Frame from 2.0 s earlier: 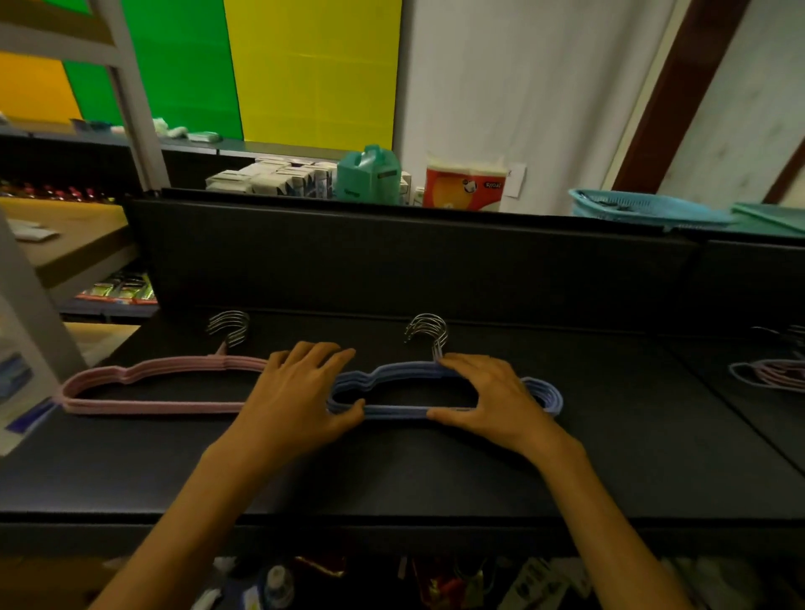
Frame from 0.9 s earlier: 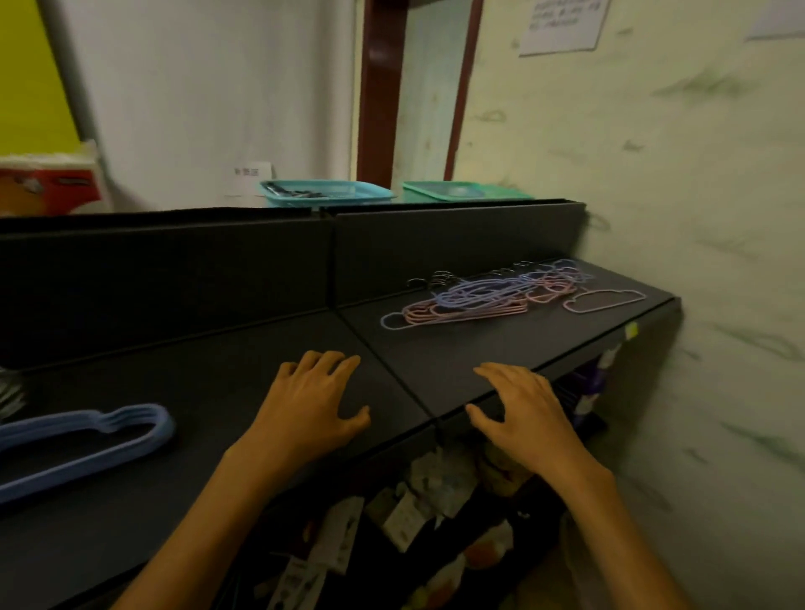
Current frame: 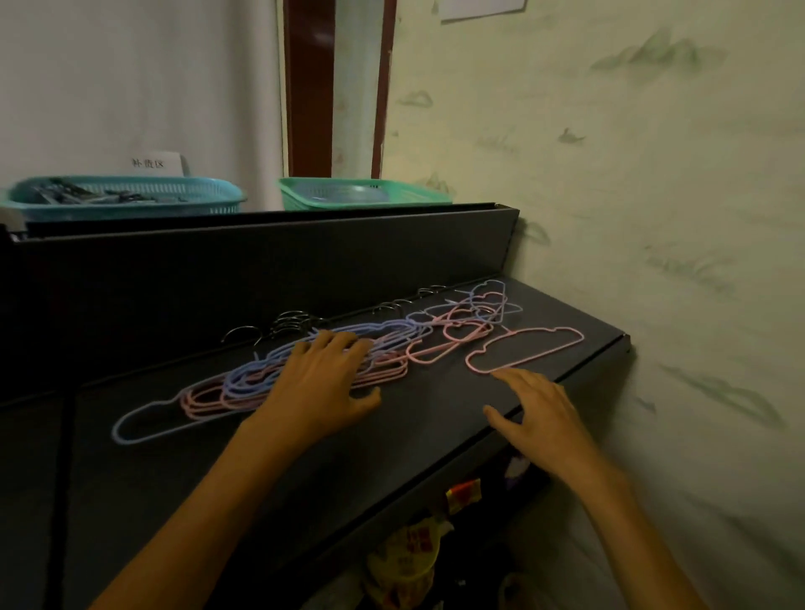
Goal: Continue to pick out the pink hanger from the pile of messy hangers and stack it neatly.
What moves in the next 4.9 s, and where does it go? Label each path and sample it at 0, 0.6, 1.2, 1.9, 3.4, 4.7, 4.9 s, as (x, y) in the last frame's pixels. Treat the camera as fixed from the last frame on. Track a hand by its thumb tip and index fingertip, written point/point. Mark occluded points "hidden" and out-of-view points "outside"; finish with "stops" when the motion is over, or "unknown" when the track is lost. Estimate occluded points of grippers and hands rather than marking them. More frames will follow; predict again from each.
blue hanger: (482, 306) (482, 306) (482, 306) (492, 309) (527, 293) outside outside
left hand: (384, 385)/(375, 326) (430, 334)/(411, 294) (477, 320)/(442, 294) (478, 321)/(450, 290) (493, 338)/(447, 301) unknown
right hand: (484, 407)/(492, 367) (496, 329)/(495, 302) (512, 307)/(482, 284) (508, 316)/(481, 293) (539, 305)/(517, 272) outside unknown

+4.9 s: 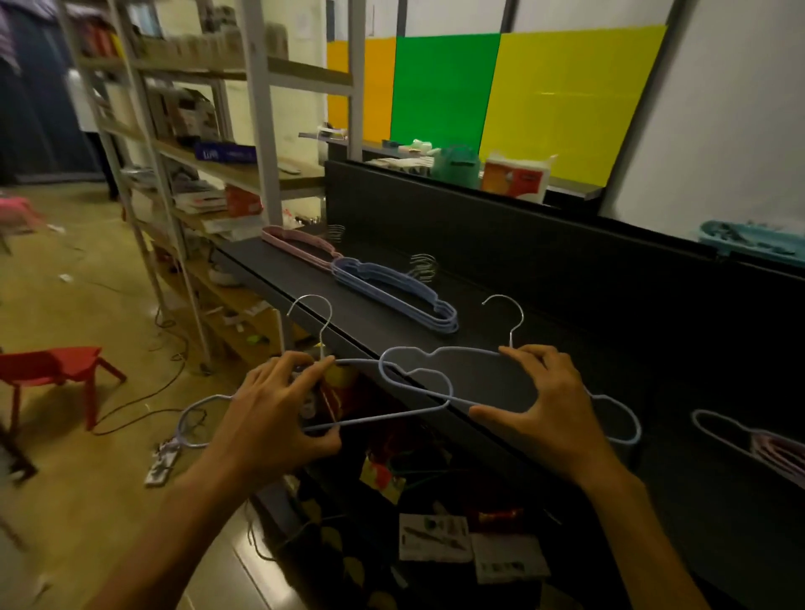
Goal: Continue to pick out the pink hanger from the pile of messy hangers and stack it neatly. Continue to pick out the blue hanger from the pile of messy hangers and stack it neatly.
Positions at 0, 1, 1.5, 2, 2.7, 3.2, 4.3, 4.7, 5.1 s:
blue hanger: (317, 394) (361, 266) (385, 278) (386, 280) (387, 278) hidden hidden hidden hidden
blue hanger: (509, 386) (458, 298) (468, 312) (465, 314) (392, 278) (379, 275) (397, 284) stops
left hand: (344, 436)/(332, 365) (362, 287)/(384, 247) (381, 293)/(408, 258) (377, 291)/(401, 259) (330, 257)/(348, 229) (340, 257)/(362, 230) (524, 397)/(575, 357) outside outside
right hand: (471, 411)/(502, 343) (428, 304)/(475, 278) (439, 314)/(489, 293) (435, 318)/(484, 293) (369, 282)/(408, 258) (360, 278)/(397, 257) (603, 506)/(679, 495) outside outside

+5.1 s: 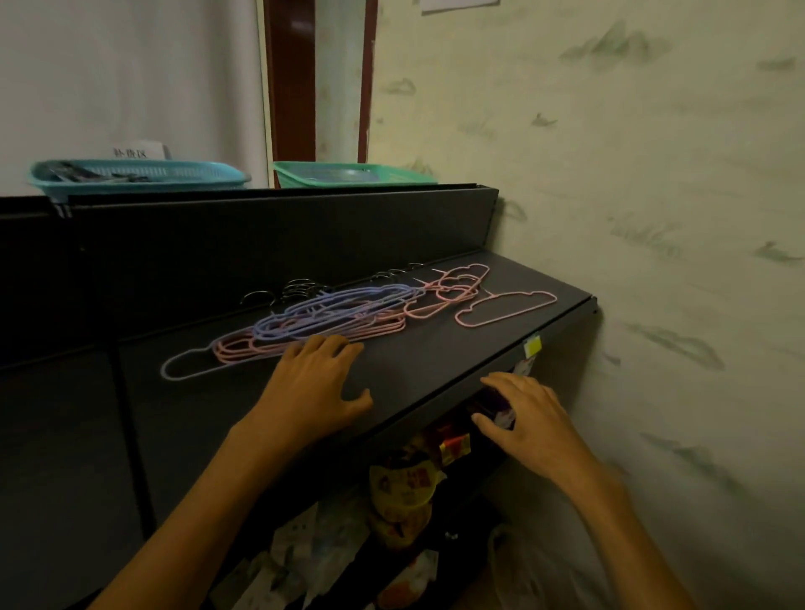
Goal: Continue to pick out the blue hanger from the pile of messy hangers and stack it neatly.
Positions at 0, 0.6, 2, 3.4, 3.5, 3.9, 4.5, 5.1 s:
blue hanger: (333, 311) (333, 311) (347, 322) outside outside hidden hidden hidden
pink hanger: (458, 282) (458, 282) (467, 282) (280, 374) (225, 398) outside outside outside
left hand: (378, 386)/(366, 330) (367, 306)/(338, 272) (393, 317)/(353, 285) outside outside unknown
right hand: (471, 414)/(479, 372) (448, 312)/(447, 283) (474, 292)/(449, 270) (274, 425)/(240, 346) (211, 459)/(178, 367) outside outside outside

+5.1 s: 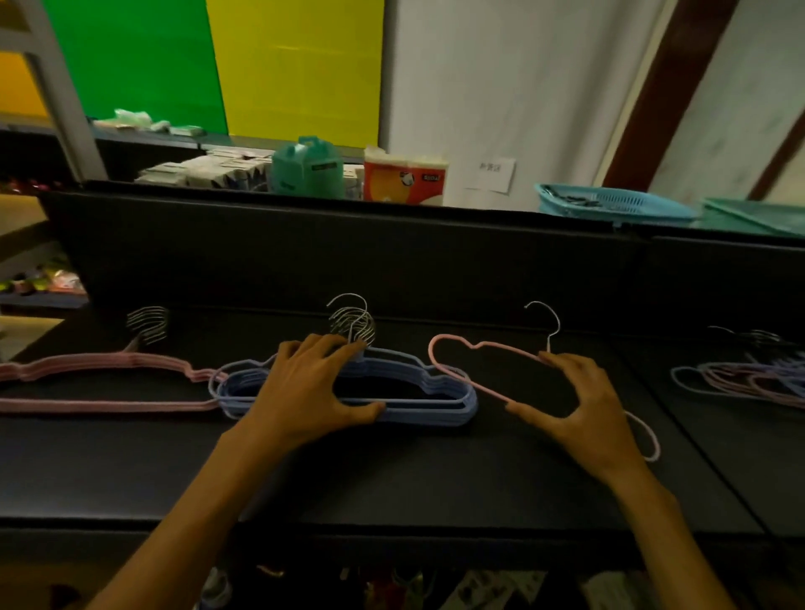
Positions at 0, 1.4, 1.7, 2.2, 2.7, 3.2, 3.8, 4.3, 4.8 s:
blue hanger: (343, 377) (361, 383) stops
pink hanger: (545, 389) (506, 387) (434, 382) (223, 380) (136, 376) (141, 380) (139, 377) (139, 377) hidden
left hand: (383, 405)/(366, 333) (328, 425)/(317, 354) (226, 448)/(215, 373) outside outside outside (32, 407)/(62, 337) (297, 458)/(322, 377) (712, 563)/(705, 462)
right hand: (511, 410)/(540, 352) (469, 422)/(496, 349) (388, 421)/(416, 345) (107, 427)/(170, 342) (1, 406)/(84, 335) (16, 403)/(95, 341) (102, 425)/(151, 363) (386, 514)/(432, 451) outside

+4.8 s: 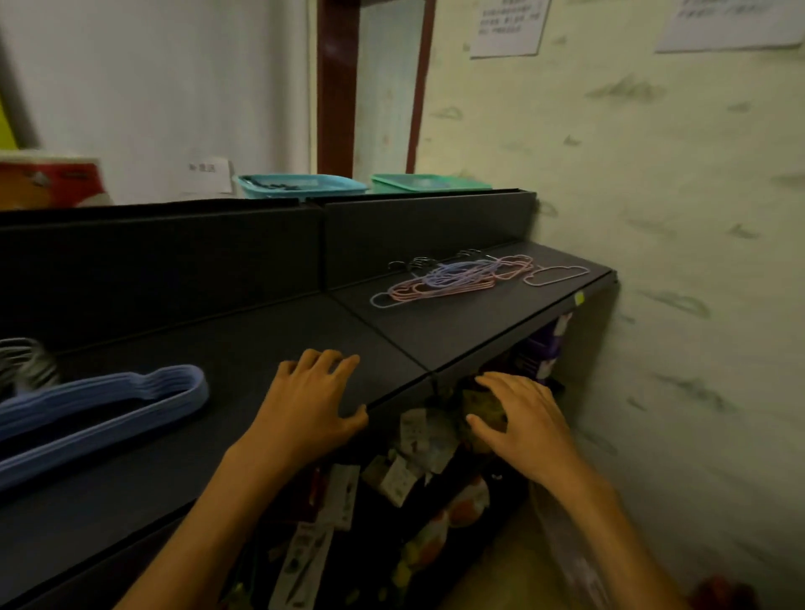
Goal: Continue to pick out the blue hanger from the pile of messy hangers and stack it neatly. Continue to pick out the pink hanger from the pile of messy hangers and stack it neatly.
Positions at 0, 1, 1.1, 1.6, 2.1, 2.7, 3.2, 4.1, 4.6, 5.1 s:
blue hanger: (450, 272) (450, 272) (450, 272) (450, 272) (450, 272) (456, 278) (462, 279) (315, 441) outside outside
pink hanger: (509, 265) (509, 265) (509, 265) (509, 265) (509, 265) (525, 261) (536, 253) (423, 299) (280, 355) (192, 349)
left hand: (374, 399)/(362, 342) (473, 280)/(457, 252) (474, 278)/(457, 251) (484, 269)/(455, 254) (481, 270)/(451, 255) (484, 276)/(458, 251) (498, 277)/(462, 261) (393, 408)/(317, 396) (199, 570)/(40, 598) outside
right hand: (467, 415)/(474, 375) (523, 293)/(524, 272) (520, 289)/(519, 268) (520, 272)/(507, 251) (518, 273)/(494, 255) (528, 271)/(511, 250) (536, 263)/(522, 243) (433, 319)/(399, 285) (284, 393)/(237, 340) (162, 393)/(156, 327)

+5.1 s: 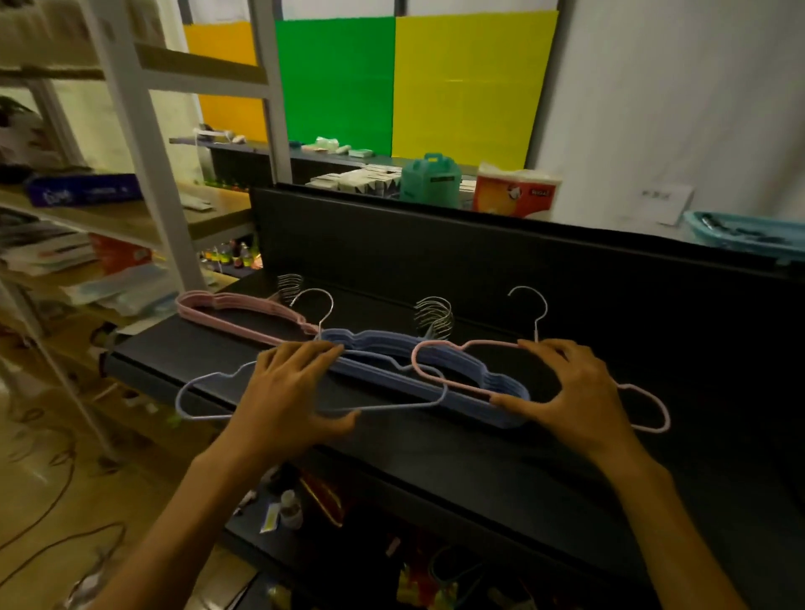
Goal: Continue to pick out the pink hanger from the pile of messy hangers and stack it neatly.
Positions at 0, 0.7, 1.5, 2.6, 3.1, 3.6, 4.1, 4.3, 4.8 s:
blue hanger: (314, 381) (410, 357) (426, 364) stops
pink hanger: (540, 377) (621, 423) (528, 379) (259, 314) (263, 319) (264, 321) (264, 321) (264, 321) hidden
left hand: (360, 414)/(346, 340) (436, 386)/(441, 321) (347, 353)/(353, 308) (169, 287)/(182, 251) (183, 288)/(201, 255) (194, 298)/(215, 265) (286, 349)/(318, 305) (372, 408)/(410, 350) outside
right hand: (495, 401)/(524, 340) (558, 426)/(607, 377) (464, 389)/(512, 340) (197, 312)/(243, 278) (201, 317)/(246, 284) (223, 322)/(261, 289) (328, 396)/(372, 365) (439, 496)/(496, 460) outside

